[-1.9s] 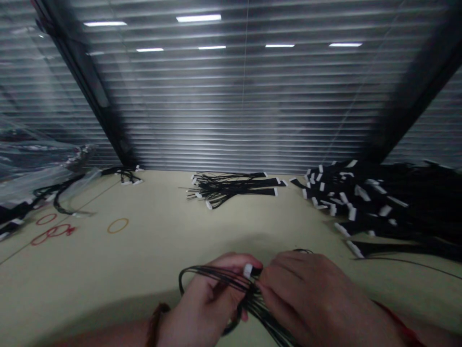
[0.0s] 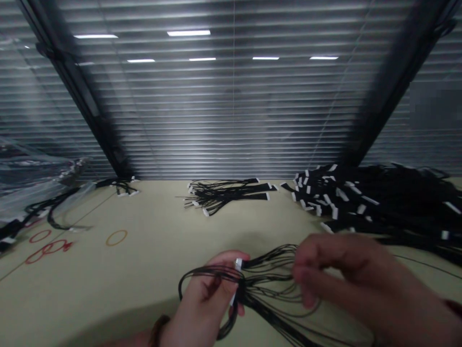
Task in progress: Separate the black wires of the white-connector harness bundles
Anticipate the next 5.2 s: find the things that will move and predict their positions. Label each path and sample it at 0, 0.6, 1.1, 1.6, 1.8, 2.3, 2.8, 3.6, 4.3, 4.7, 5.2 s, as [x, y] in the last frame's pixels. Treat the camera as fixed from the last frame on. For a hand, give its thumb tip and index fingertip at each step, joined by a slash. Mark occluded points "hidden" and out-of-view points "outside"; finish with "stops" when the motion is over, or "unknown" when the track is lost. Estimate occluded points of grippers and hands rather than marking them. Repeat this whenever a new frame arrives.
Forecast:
black wire harness with white connectors: [243, 284] [247, 293] [240, 279] [240, 279] [243, 285] [245, 289] [249, 295] [246, 285] [248, 295] [248, 295] [253, 305]
left hand: [246, 271]/[247, 262] [247, 278]/[252, 271] [241, 265]/[242, 256] [241, 267]/[243, 256] [244, 271]/[247, 263] [247, 275]/[250, 266] [254, 283]/[253, 272] [249, 269]/[249, 263] [250, 281]/[253, 272] [253, 286]/[255, 277] [250, 292]/[261, 289]
right hand: [288, 271]/[295, 297] [281, 292]/[276, 307] [302, 280]/[298, 289] [283, 300]/[278, 318] [267, 300]/[259, 321] [269, 303]/[264, 325] [273, 307]/[263, 324] [358, 209]/[340, 239] [279, 297]/[277, 320] [276, 298]/[274, 320] [263, 298]/[272, 307]

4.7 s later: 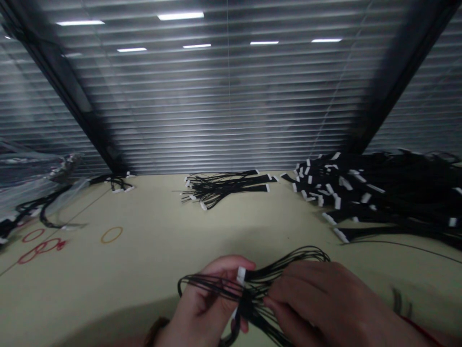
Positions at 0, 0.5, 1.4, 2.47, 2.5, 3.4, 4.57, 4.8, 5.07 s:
black wire harness with white connectors: [246, 294] [252, 304] [240, 277] [244, 279] [244, 279] [245, 286] [243, 279] [236, 266] [234, 267]
left hand: [251, 285]/[254, 274] [249, 290]/[260, 286] [242, 265]/[243, 254] [244, 263]/[245, 255] [245, 263]/[246, 256] [244, 271]/[249, 265] [243, 267]/[245, 258] [237, 254]/[235, 244] [234, 258]/[231, 244]
right hand: [277, 298]/[275, 318] [262, 297]/[272, 304] [263, 295]/[259, 315] [401, 139]/[358, 168] [415, 135]/[364, 162] [284, 283]/[278, 298] [283, 274]/[277, 285] [332, 300]/[334, 328] [309, 297]/[308, 315]

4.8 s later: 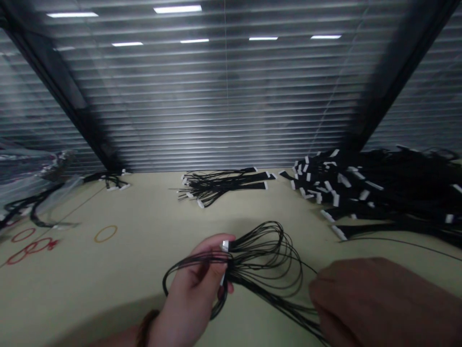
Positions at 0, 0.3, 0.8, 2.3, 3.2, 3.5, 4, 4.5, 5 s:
black wire harness with white connectors: [232, 265] [230, 265] [239, 281] [235, 274] [241, 295] [241, 295] [245, 292] [244, 288] [237, 276]
left hand: [234, 253]/[231, 242] [230, 256]/[228, 242] [239, 266]/[241, 258] [235, 262]/[236, 250] [238, 280]/[245, 270] [236, 282]/[246, 270] [243, 282]/[247, 271] [244, 275]/[247, 262] [238, 263]/[238, 250]
right hand: [329, 299]/[332, 327] [306, 295]/[306, 313] [261, 294]/[249, 316] [304, 273]/[311, 291] [283, 296]/[264, 308] [282, 287]/[264, 303] [270, 288]/[261, 298] [272, 303]/[255, 315] [370, 172]/[367, 187]

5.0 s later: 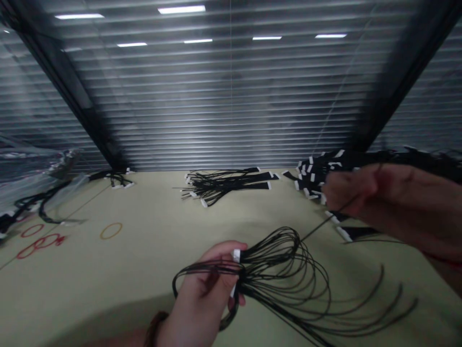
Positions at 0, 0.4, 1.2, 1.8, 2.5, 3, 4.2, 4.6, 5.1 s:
black wire harness with white connectors: [243, 275] [242, 279] [254, 300] [250, 287] [248, 286] [239, 271] [246, 285] [247, 284] [246, 280]
left hand: [243, 262]/[243, 249] [241, 265]/[244, 255] [249, 289]/[260, 286] [255, 273]/[257, 268] [250, 268]/[254, 261] [242, 252]/[241, 245] [244, 268]/[249, 257] [245, 268]/[250, 258] [245, 261]/[249, 256]
right hand: [382, 173]/[378, 187] [291, 275]/[297, 297] [278, 290]/[271, 309] [261, 291]/[252, 304] [293, 227]/[281, 222] [288, 247]/[279, 228] [256, 292]/[256, 322] [260, 286]/[263, 314] [327, 258]/[350, 294]

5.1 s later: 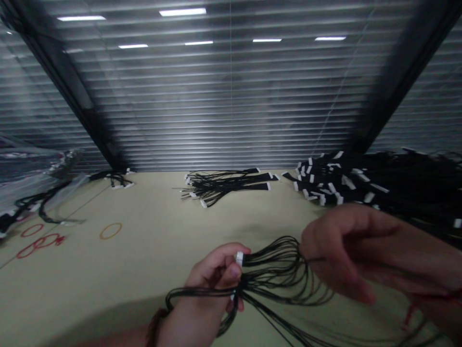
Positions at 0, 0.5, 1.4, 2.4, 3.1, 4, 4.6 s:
black wire harness with white connectors: [245, 280] [241, 278] [245, 289] [249, 289] [243, 277] [243, 282] [250, 293]
left hand: [243, 262]/[248, 257] [242, 257]/[245, 252] [244, 273]/[249, 260] [247, 274]/[253, 263] [241, 257]/[244, 251] [240, 266]/[245, 256] [245, 280]/[252, 272]
right hand: [324, 258]/[346, 293] [321, 213]/[311, 241] [278, 284]/[266, 311] [271, 303]/[258, 317] [315, 215]/[310, 227] [279, 281]/[278, 300] [273, 283]/[276, 307]

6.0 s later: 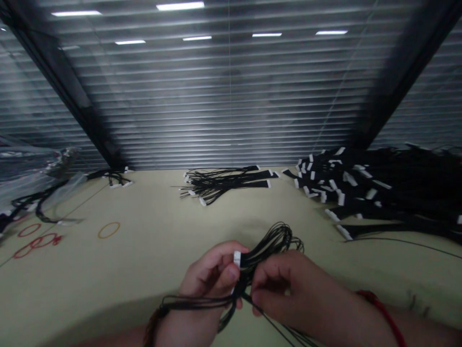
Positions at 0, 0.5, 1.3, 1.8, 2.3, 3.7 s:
black wire harness with white connectors: [243, 280] [244, 281] [242, 275] [239, 270] [244, 284] [242, 282]
left hand: [239, 264]/[245, 254] [247, 263]/[249, 254] [241, 258]/[245, 252] [240, 253]/[242, 247] [239, 267]/[247, 257] [239, 265]/[245, 256]
right hand: [257, 296]/[254, 315] [246, 288]/[243, 306] [268, 281]/[262, 292] unknown

